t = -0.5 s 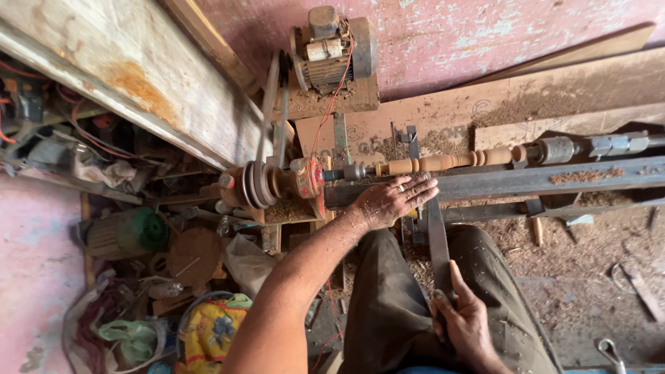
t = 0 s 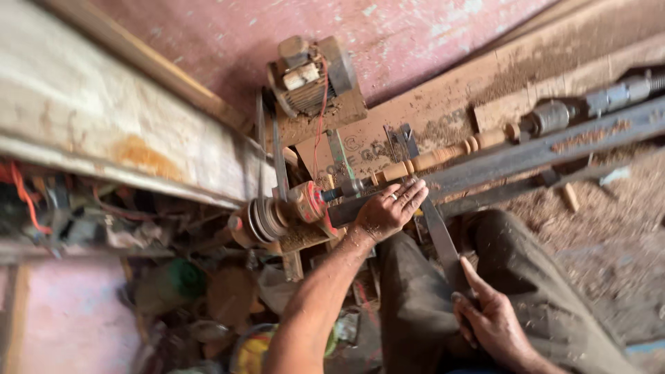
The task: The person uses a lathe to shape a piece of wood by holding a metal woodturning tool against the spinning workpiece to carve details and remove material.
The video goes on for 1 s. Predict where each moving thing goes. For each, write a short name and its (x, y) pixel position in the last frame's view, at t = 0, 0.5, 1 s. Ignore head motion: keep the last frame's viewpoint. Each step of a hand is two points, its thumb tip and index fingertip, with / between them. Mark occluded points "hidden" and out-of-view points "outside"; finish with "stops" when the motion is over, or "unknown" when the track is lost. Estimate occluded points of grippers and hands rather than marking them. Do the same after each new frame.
right hand: (452, 295)/(460, 255) (434, 298)/(448, 260) (433, 298)/(448, 260)

